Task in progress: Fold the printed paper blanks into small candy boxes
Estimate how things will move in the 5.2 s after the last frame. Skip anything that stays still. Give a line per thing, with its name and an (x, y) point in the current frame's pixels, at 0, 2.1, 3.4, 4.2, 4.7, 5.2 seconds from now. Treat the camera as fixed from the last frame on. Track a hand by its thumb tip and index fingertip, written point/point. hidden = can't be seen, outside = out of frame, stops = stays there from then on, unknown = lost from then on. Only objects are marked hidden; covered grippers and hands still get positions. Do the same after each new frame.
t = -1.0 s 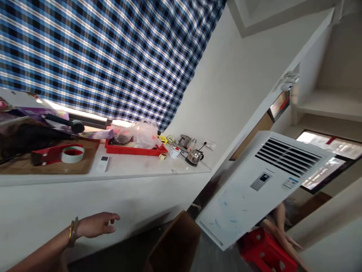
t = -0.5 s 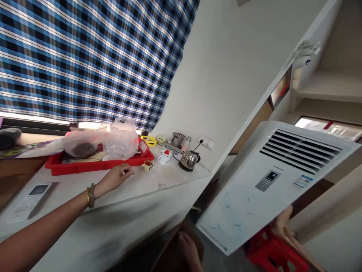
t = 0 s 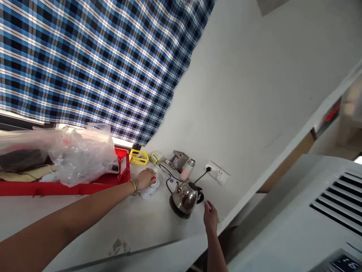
stainless steel electric kettle: (185, 199) (193, 194) (194, 191) (189, 189) stops
white mug lid with red knob: (154, 181) (137, 193) (127, 193) (127, 200) stops
left hand: (153, 181)/(154, 180) (135, 190)/(136, 186) (126, 193)/(128, 189) (124, 200)/(127, 196) stops
right hand: (205, 202)/(204, 202) (200, 171)/(201, 181) (198, 167)/(200, 175) (192, 165)/(194, 173) (190, 164)/(193, 172) (187, 164)/(191, 171)

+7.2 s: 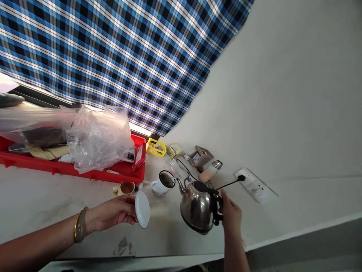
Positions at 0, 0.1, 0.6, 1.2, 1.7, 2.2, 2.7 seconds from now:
stainless steel electric kettle: (199, 207) (196, 210) (193, 226) (197, 215) (205, 206) (201, 208) (196, 215)
white mug lid with red knob: (142, 209) (144, 210) (151, 197) (171, 164) (164, 161) (164, 165) (171, 179)
left hand: (139, 214)/(144, 208) (141, 216)/(145, 212) (150, 199)/(150, 193) (170, 165)/(173, 159) (165, 160)/(165, 157) (166, 164)/(165, 161) (172, 179)/(174, 176)
right hand: (221, 189)/(218, 201) (223, 199)/(217, 210) (220, 227)/(219, 228) (224, 219)/(217, 224) (222, 187)/(220, 197) (223, 194)/(220, 202) (225, 217)/(218, 218)

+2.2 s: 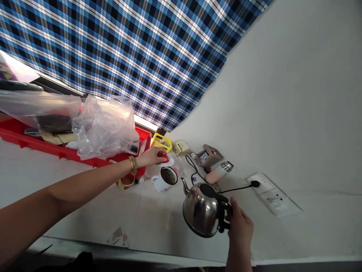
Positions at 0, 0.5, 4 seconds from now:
stainless steel electric kettle: (203, 210) (197, 216) hidden
white mug lid with red knob: (166, 160) (172, 176) hidden
left hand: (167, 159)/(167, 156) (173, 176)/(176, 172) unknown
right hand: (230, 198)/(226, 206) (230, 223)/(222, 224) unknown

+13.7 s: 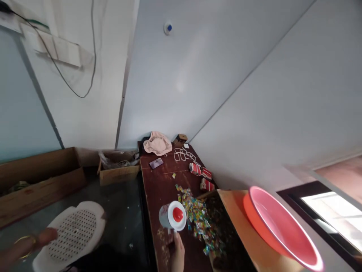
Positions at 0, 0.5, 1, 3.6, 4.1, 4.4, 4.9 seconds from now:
white enamel mug: hidden (173, 175) (174, 161) (173, 153) stops
white mug lid with red knob: hidden (177, 172) (176, 158) (175, 150) stops
purple smartphone: (156, 162) (156, 162) (156, 162) (156, 162) (159, 160) (158, 167) (153, 189)

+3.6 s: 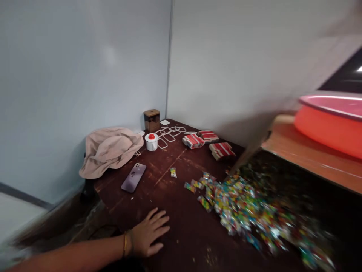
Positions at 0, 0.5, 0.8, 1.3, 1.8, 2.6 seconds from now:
purple smartphone: (134, 178) (133, 173) (134, 190) outside outside outside
left hand: (157, 245)/(170, 229) (136, 177)/(130, 172) (132, 184)/(138, 186) (122, 269)/outside (123, 262)/outside (124, 254)/outside

